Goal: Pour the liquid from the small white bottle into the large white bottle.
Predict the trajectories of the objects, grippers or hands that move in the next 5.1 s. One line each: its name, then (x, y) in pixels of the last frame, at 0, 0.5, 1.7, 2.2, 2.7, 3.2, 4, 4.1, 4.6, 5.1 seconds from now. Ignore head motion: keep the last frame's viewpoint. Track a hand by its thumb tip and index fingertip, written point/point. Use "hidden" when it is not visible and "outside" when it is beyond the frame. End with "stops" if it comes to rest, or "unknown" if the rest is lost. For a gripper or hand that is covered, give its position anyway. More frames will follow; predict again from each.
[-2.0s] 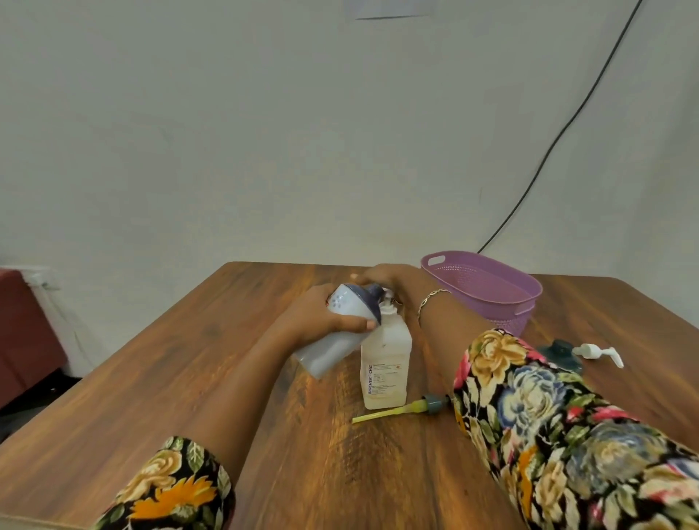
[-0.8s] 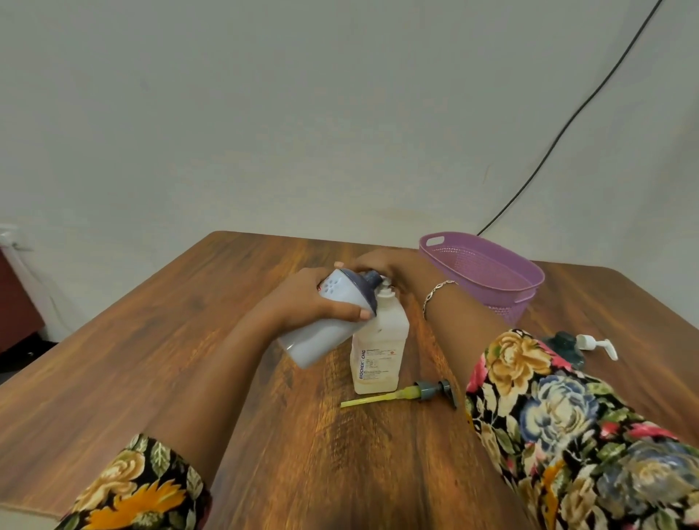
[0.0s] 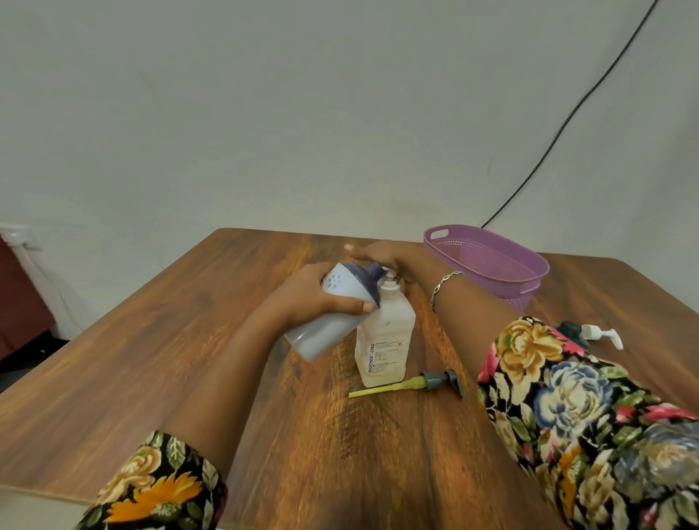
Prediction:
pale grey bottle with dark top: (333, 313) (333, 312) (327, 307) stops
right hand: (344, 245)/(361, 278) (350, 244)/(368, 271) (342, 240)/(355, 273) (351, 239)/(369, 261) (342, 235)/(355, 270) (347, 233)/(358, 268) (371, 263)/(373, 272) (363, 257)/(369, 270) (363, 268)/(370, 281) (368, 268)/(373, 275)

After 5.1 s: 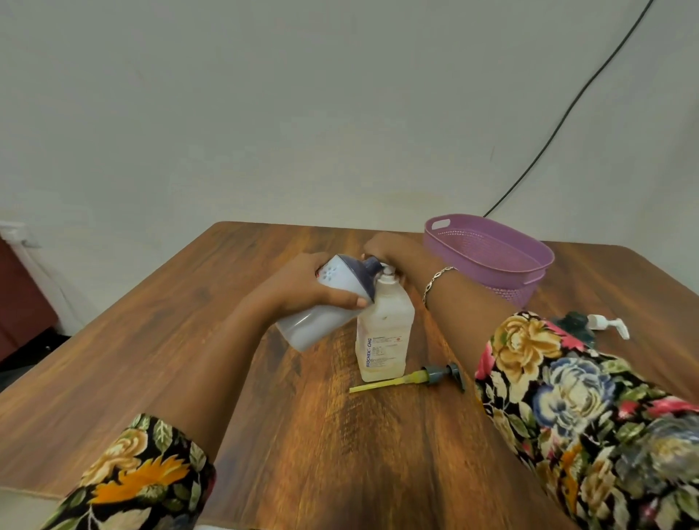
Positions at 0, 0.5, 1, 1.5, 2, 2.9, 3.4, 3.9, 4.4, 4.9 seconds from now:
right hand: (369, 264)/(374, 271) (357, 254)/(365, 265) (346, 241)/(350, 253) (353, 252)/(356, 260) (351, 248)/(353, 254) (351, 231)/(367, 249) (353, 234)/(366, 265) (345, 230)/(358, 254) (348, 230)/(359, 253) (351, 232)/(357, 253)

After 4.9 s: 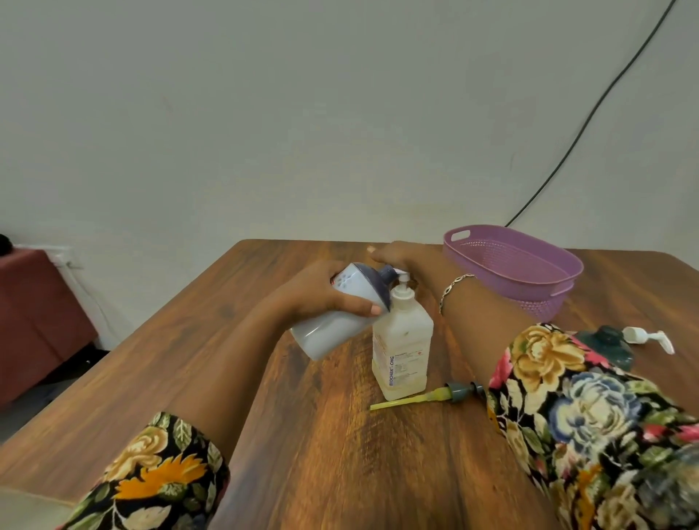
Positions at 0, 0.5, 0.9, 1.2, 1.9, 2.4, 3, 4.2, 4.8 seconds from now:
right hand: (368, 249)/(375, 269) (364, 242)/(368, 272) (357, 237)/(373, 272) (358, 254)/(373, 285) (350, 260)/(379, 283) (358, 254)/(384, 276) (362, 255)/(385, 276) (363, 242)/(377, 267) (365, 240)/(379, 264)

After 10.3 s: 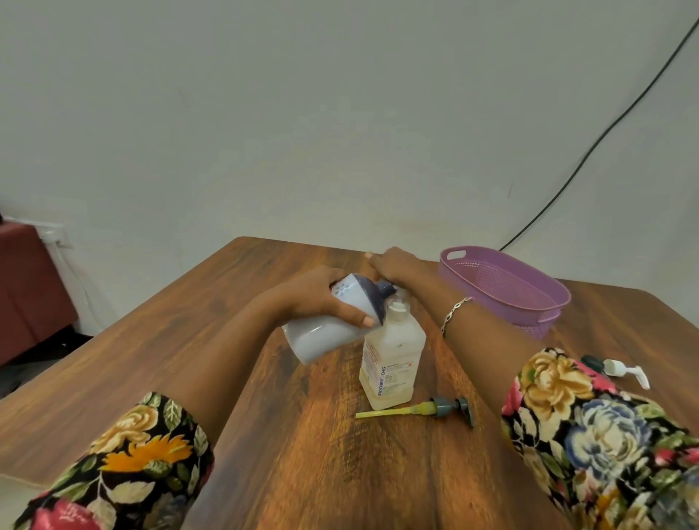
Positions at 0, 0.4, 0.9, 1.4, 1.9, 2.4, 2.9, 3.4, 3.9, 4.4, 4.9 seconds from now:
right hand: (366, 251)/(378, 278) (371, 263)/(377, 285) (373, 270)/(375, 281) (375, 270)/(379, 286) (368, 260)/(378, 282) (379, 251)/(389, 281) (366, 266)/(383, 287) (360, 266)/(376, 293) (360, 257)/(376, 285) (360, 258)/(378, 286) (358, 252)/(371, 288)

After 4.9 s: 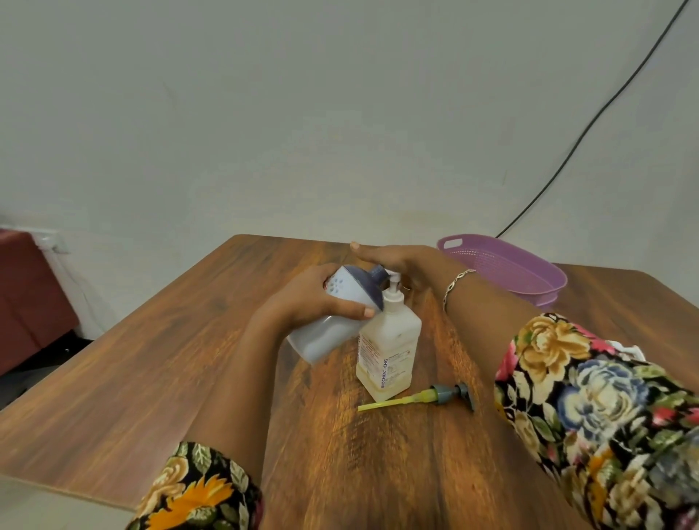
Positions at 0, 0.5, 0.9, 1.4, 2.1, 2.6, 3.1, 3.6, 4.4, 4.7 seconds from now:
right hand: (350, 242)/(365, 278) (350, 239)/(369, 281) (362, 252)/(374, 280) (368, 261)/(370, 279) (360, 262)/(377, 277) (363, 268)/(378, 287) (369, 281)/(378, 289) (369, 258)/(381, 282) (364, 258)/(367, 269) (376, 274)/(374, 283)

